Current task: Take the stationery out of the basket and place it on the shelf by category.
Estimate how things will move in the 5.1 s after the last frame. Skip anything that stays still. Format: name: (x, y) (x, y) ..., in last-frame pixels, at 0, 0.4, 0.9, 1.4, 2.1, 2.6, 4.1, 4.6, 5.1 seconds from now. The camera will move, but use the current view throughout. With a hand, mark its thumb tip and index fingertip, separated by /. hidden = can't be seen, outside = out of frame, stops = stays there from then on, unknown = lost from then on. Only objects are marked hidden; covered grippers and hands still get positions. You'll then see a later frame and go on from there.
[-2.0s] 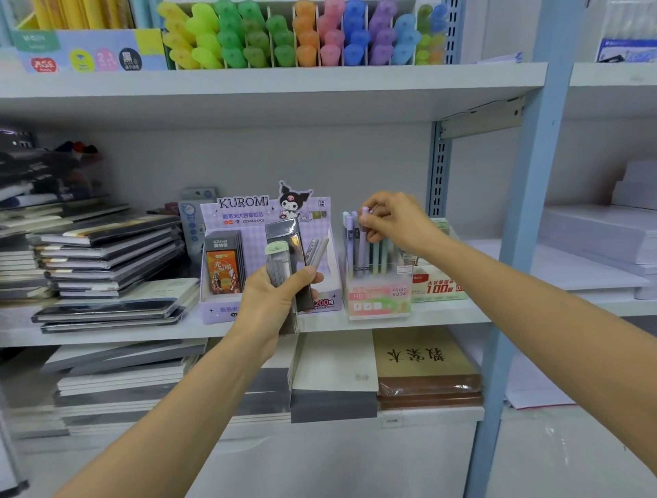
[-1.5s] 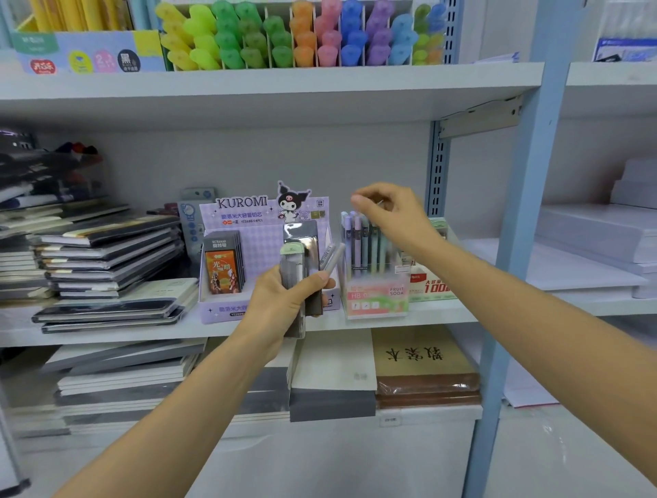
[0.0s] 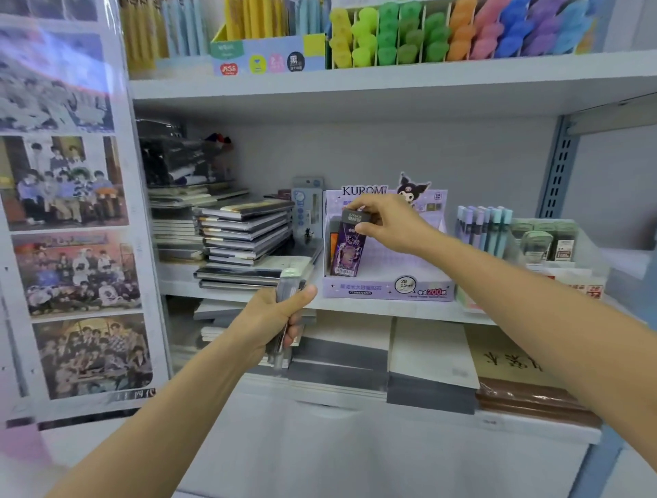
clear lead case with green cap: (284, 311) (292, 307) (344, 293) (499, 248) (558, 220) (531, 249) hidden (531, 251) (531, 251)
gray pen: hidden hidden (349, 333) (446, 295) (475, 282) (473, 280) (483, 281) (503, 222) (493, 230)
gray pen: hidden hidden (338, 331) (439, 293) (469, 279) (466, 277) (450, 254) (446, 253) (445, 251)
left hand: (319, 285)/(296, 309) (294, 292)/(306, 298) (353, 278)/(362, 285) (466, 273)/(478, 282) (496, 265)/(517, 272) (492, 266)/(510, 277) (486, 255)/(471, 249) (457, 250)/(474, 250) (457, 256)/(467, 257)
right hand: (355, 228)/(346, 212) (350, 233)/(345, 219) (342, 261)/(346, 264) (501, 220)/(499, 207) (557, 202)/(552, 195) (531, 232)/(535, 222) (505, 226)/(489, 230) (540, 180)/(528, 182) (515, 197)/(500, 199)

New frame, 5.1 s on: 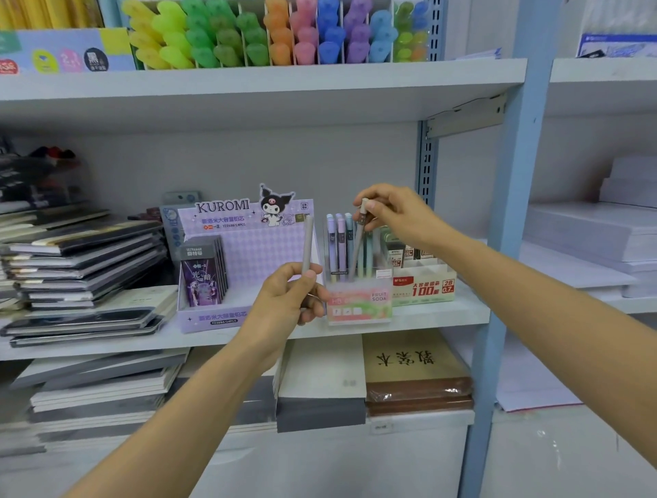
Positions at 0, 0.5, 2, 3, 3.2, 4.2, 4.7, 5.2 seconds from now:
gray pen: (306, 265) (307, 269) (375, 236) (360, 244) (360, 244) hidden hidden hidden
left hand: (311, 271)/(323, 271) (312, 274)/(325, 272) (330, 301)/(339, 261) (309, 365)/(316, 337) outside/(300, 497) outside outside outside
right hand: (368, 203)/(356, 206) (353, 221)/(348, 218) (376, 215)/(378, 214) (340, 295)/(341, 317) (310, 467)/(317, 481) outside outside outside

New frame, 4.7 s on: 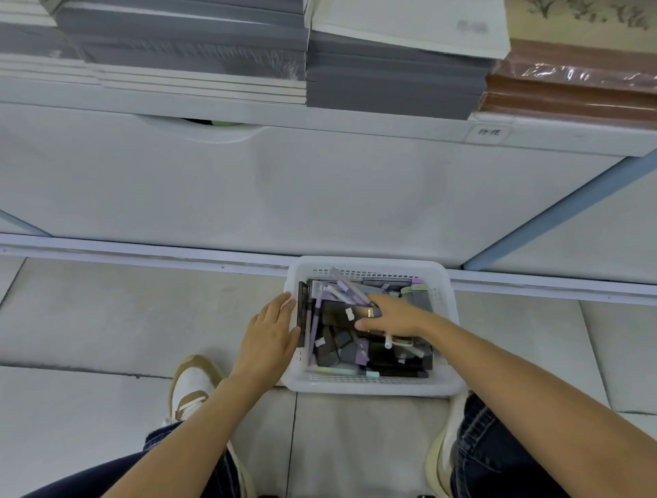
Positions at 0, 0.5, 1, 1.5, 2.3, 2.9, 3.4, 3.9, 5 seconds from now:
dark lead refill case with orange artwork: (349, 314) (381, 288) (392, 301) (376, 295) (342, 287) (316, 313) (322, 305) (315, 244) hidden
clear lead case with green cap: hidden (356, 333) (341, 322) (328, 282) (321, 259) (301, 273) (302, 256) (299, 172) hidden
gray pen: hidden (382, 264) (390, 275) (371, 265) (356, 256) (366, 303) (364, 264) (360, 231) hidden
lavender pen: hidden hidden hidden hidden hidden (373, 313) (387, 301) (366, 280) hidden
pale pink and white pen: hidden hidden hidden hidden hidden (331, 355) (338, 351) (338, 321) hidden
left hand: (296, 324)/(293, 297) (365, 332)/(346, 348) (335, 325)/(337, 324) (360, 288)/(356, 291) (343, 270)/(348, 274) (325, 293)/(322, 297) (336, 284)/(330, 290) (349, 224)/(341, 232) unknown
right hand: (353, 324)/(354, 308) (385, 299)/(382, 292) (395, 305)/(396, 306) (382, 300)/(382, 307) (354, 286)/(353, 296) (375, 319)/(377, 332) (374, 282)/(365, 293) (361, 251)/(356, 272) unknown

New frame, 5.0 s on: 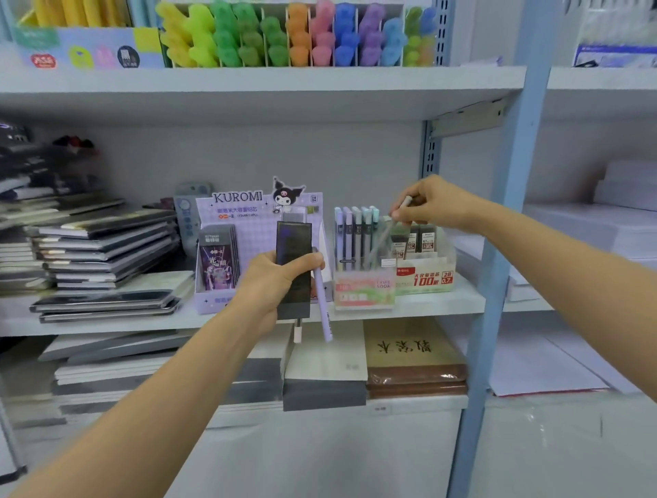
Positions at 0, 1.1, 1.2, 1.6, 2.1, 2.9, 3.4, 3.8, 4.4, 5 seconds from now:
dark lead refill case with orange artwork: (294, 270) (312, 269) (312, 269) (315, 269) (319, 267) (295, 270) (295, 275) (297, 276) (329, 278) (346, 274)
clear lead case with green cap: (294, 218) (315, 216) (315, 216) (318, 216) (320, 212) (295, 215) (296, 222) (298, 222) (340, 217) (360, 225)
gray pen: (390, 228) (385, 236) (382, 235) (378, 242) (378, 242) (378, 242) (378, 242) hidden hidden hidden
lavender pen: (321, 298) (338, 298) (338, 298) (341, 298) (347, 296) (369, 210) (350, 237) (348, 239) hidden hidden
pale pink and white pen: (298, 331) (312, 324) (313, 325) (316, 325) (322, 325) (301, 331) (298, 333) (300, 334) (330, 338) (379, 248)
left hand: (321, 255)/(316, 260) (339, 252)/(332, 254) (340, 253)/(332, 256) (340, 255)/(334, 256) (347, 252)/(341, 254) (320, 249)/(316, 252) (318, 255)/(316, 257) (321, 256)/(318, 258) (355, 255)/(359, 254) (372, 251)/(366, 249)
right hand: (393, 217)/(391, 220) (382, 224)/(380, 223) (378, 223)/(375, 213) (381, 205)/(374, 204) (364, 212)/(359, 210) (397, 168)/(389, 165) (353, 209)/(351, 203) (337, 216)/(342, 217) (347, 227)/(339, 233) (381, 231)/(369, 231)

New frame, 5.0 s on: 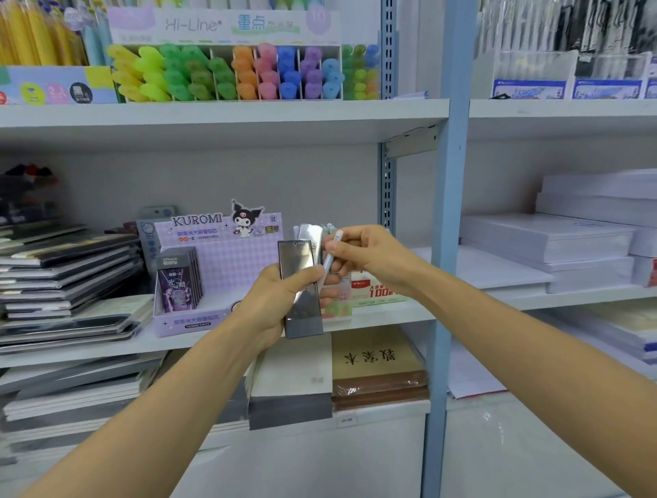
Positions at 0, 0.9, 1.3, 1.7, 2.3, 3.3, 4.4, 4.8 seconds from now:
dark lead refill case with orange artwork: (300, 289) (282, 292) (269, 291) (266, 280) (280, 274) (259, 286) (270, 289) (280, 282)
clear lead case with green cap: (311, 242) (291, 253) (273, 248) (250, 230) (263, 218) (276, 247) (299, 253) (330, 266)
pale pink and white pen: (328, 263) (357, 234) (338, 239) (321, 260) (314, 266) (323, 250) hidden hidden
left hand: (322, 266)/(319, 264) (300, 270)/(302, 274) (289, 270)/(284, 270) (290, 260)/(278, 259) (311, 251)/(296, 251) (281, 262)/(280, 257) (296, 270)/(292, 266) (309, 263)/(301, 265)
right hand: (328, 247)/(319, 247) (370, 211)/(365, 216) (348, 217)/(344, 221) (343, 253)/(340, 248) (323, 278)/(317, 272) (333, 222)/(331, 223) (308, 232)/(301, 231) (327, 262)/(316, 247)

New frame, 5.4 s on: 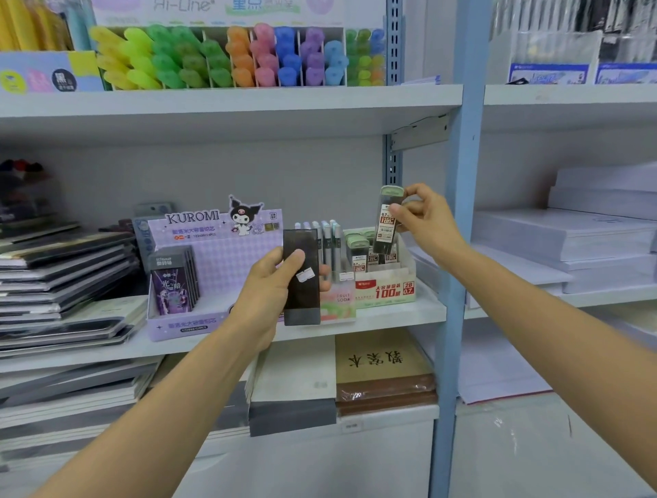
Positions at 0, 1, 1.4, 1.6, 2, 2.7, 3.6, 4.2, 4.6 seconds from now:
dark lead refill case with orange artwork: (301, 277) (306, 287) (308, 287) (310, 288) (266, 263) (194, 295) (210, 264) (209, 271) (197, 286)
clear lead case with green cap: (387, 220) (360, 246) (357, 256) stops
left hand: (299, 251)/(312, 252) (303, 261)/(318, 263) (310, 260)/(320, 259) (318, 262)/(325, 262) (231, 249)/(245, 262) (173, 330)/(178, 321) (178, 359)/(181, 310) (182, 359)/(182, 307) (218, 450)/(229, 418)
right hand: (392, 205)/(395, 201) (363, 236)/(360, 221) (364, 218)/(358, 206) (323, 239)/(308, 228) (296, 271)/(285, 251) (186, 273)/(186, 257) (210, 251)/(207, 240) (212, 263)/(206, 243) (231, 397)/(231, 410)

